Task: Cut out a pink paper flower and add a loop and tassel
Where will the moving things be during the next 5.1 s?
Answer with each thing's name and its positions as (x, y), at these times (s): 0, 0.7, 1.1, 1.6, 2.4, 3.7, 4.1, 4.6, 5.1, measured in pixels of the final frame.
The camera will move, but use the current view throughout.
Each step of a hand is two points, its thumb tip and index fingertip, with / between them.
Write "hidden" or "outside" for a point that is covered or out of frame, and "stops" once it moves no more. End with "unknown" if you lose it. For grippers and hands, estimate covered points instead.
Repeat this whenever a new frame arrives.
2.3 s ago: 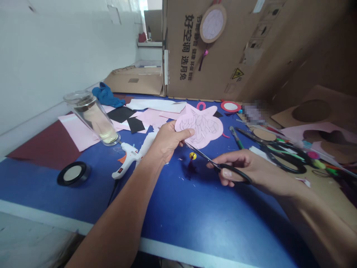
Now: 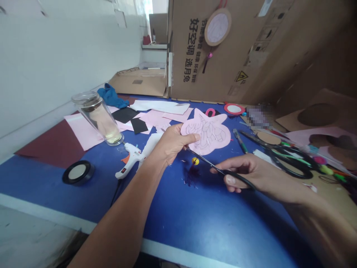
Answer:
pink paper flower with loop and tassel: (206, 132) (204, 130) (201, 130) stops
left hand: (205, 138)/(199, 133) (202, 136)/(197, 131) (198, 133)/(194, 131) stops
right hand: (220, 181)/(211, 175) (220, 178)/(210, 173) (222, 178)/(210, 171) (223, 179)/(211, 171) (222, 178)/(212, 173) (219, 174)/(209, 170) stops

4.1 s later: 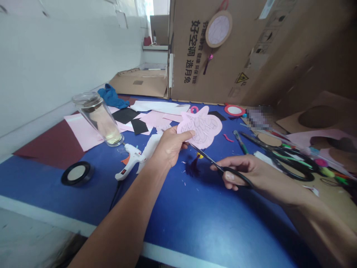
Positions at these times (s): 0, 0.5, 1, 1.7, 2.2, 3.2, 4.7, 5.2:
pink paper flower with loop and tassel: (200, 129) (201, 130) (201, 130) (198, 126) (195, 123) (193, 116) (195, 117) (202, 119)
black-handled scissors: (219, 167) (219, 168) (220, 168) (219, 181) (210, 182) (207, 183) (212, 174) (211, 169)
left hand: (197, 133)/(194, 130) (199, 134)/(195, 131) (200, 134)/(195, 131) (196, 131)/(192, 130) (192, 129)/(191, 125) (186, 120)/(187, 121) (180, 114)/(188, 111) (189, 116)/(197, 112)
right hand: (221, 177)/(211, 171) (221, 177)/(210, 172) (220, 176)/(210, 172) (221, 194)/(210, 187) (217, 194)/(203, 189) (208, 197)/(202, 190) (207, 186)/(201, 173) (208, 178)/(200, 170)

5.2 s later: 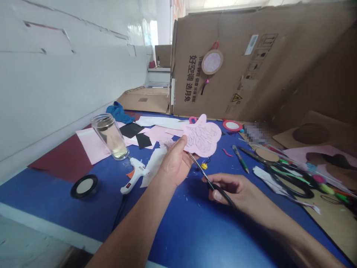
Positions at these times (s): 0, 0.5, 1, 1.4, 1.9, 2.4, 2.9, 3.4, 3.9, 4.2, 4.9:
pink paper flower with loop and tassel: (201, 137) (203, 138) (203, 138) (203, 138) (203, 139) (201, 138) (197, 135) (195, 136) (201, 141) (206, 143) (205, 139)
black-handled scissors: (211, 185) (211, 183) (211, 183) (211, 183) (212, 184) (210, 185) (210, 187) (218, 174) (244, 157) (228, 162) (250, 152)
left hand: (190, 134)/(196, 131) (191, 134)/(197, 131) (192, 135)/(197, 132) (192, 135)/(197, 133) (192, 135)/(197, 132) (189, 134)/(193, 129) (183, 133)/(189, 127) (184, 132)/(187, 126) (188, 135)/(194, 130) (194, 137)/(199, 132) (206, 146)/(203, 137)
right hand: (208, 193)/(201, 185) (208, 192)/(200, 180) (208, 192)/(201, 180) (208, 192)/(200, 180) (208, 191)/(201, 179) (206, 196)/(200, 184) (208, 200)/(200, 187) (217, 186)/(210, 172) (245, 163)/(231, 153) (226, 171)/(215, 156) (252, 157)/(239, 145)

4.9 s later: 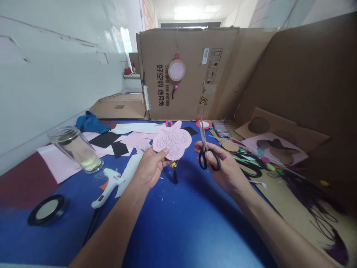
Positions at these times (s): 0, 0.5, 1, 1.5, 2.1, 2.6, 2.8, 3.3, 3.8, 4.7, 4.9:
pink paper flower with loop and tassel: (172, 141) (177, 145) (169, 142) (165, 139) (169, 141) (170, 143) (171, 143) stops
black-handled scissors: (205, 148) (201, 150) (206, 154) (208, 171) (203, 180) stops
left hand: (172, 148)/(171, 140) (178, 152)/(179, 145) (174, 150)/(173, 145) (167, 148)/(166, 142) (169, 151)/(168, 140) (172, 154)/(171, 142) (173, 153)/(172, 144) (171, 154)/(173, 146) stops
right hand: (205, 153)/(199, 143) (200, 156)/(194, 147) (205, 162)/(196, 153) (207, 185)/(199, 173) (203, 191)/(195, 182) stops

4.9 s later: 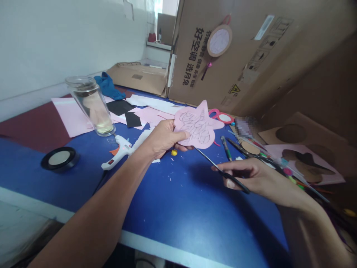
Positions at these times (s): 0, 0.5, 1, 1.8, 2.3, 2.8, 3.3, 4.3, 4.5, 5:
pink paper flower with loop and tassel: (197, 126) (197, 127) (197, 127) (197, 128) (198, 128) (197, 127) (186, 116) (170, 113) stops
black-handled scissors: (222, 172) (223, 172) (223, 172) (223, 172) (222, 172) (222, 173) (217, 166) (191, 152) stops
left hand: (193, 137)/(196, 130) (193, 137)/(196, 131) (192, 137)/(195, 130) (192, 138)/(196, 131) (194, 139)/(196, 132) (194, 138)/(196, 131) (188, 126)/(187, 117) (180, 121)/(173, 114) stops
right hand: (219, 184)/(209, 172) (220, 184)/(210, 172) (220, 183)/(210, 172) (221, 184)/(210, 172) (221, 185)/(210, 172) (221, 185)/(210, 172) (213, 175)/(205, 166) (187, 158)/(185, 148) (187, 157)/(185, 146) (185, 157)/(183, 145)

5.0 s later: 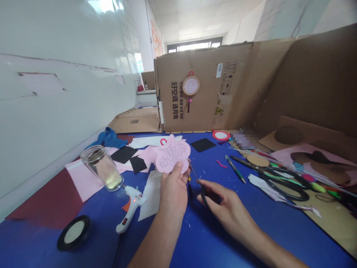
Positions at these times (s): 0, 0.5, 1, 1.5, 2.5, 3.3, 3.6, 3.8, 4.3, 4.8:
pink paper flower with loop and tassel: (173, 156) (173, 156) (174, 157) (174, 157) (185, 155) (189, 155) (190, 156) (189, 155) (190, 154) (202, 162)
black-handled scissors: (201, 185) (201, 186) (201, 186) (201, 186) (214, 180) (217, 184) (217, 183) (220, 183) (241, 192) (240, 211)
left hand: (183, 161)/(176, 155) (184, 161)/(175, 154) (184, 162)/(176, 155) (183, 162)/(176, 156) (191, 162)/(184, 151) (192, 163)/(191, 152) (193, 163)/(191, 152) (191, 162)/(188, 151) (190, 162)/(188, 155) (200, 167)/(198, 164)
right hand: (198, 195)/(193, 181) (198, 195)/(193, 181) (198, 196)/(193, 183) (198, 195)/(194, 183) (212, 185)/(208, 179) (215, 188)/(212, 183) (215, 188)/(212, 182) (219, 188)/(214, 181) (243, 207)/(234, 194) (243, 227)/(229, 212)

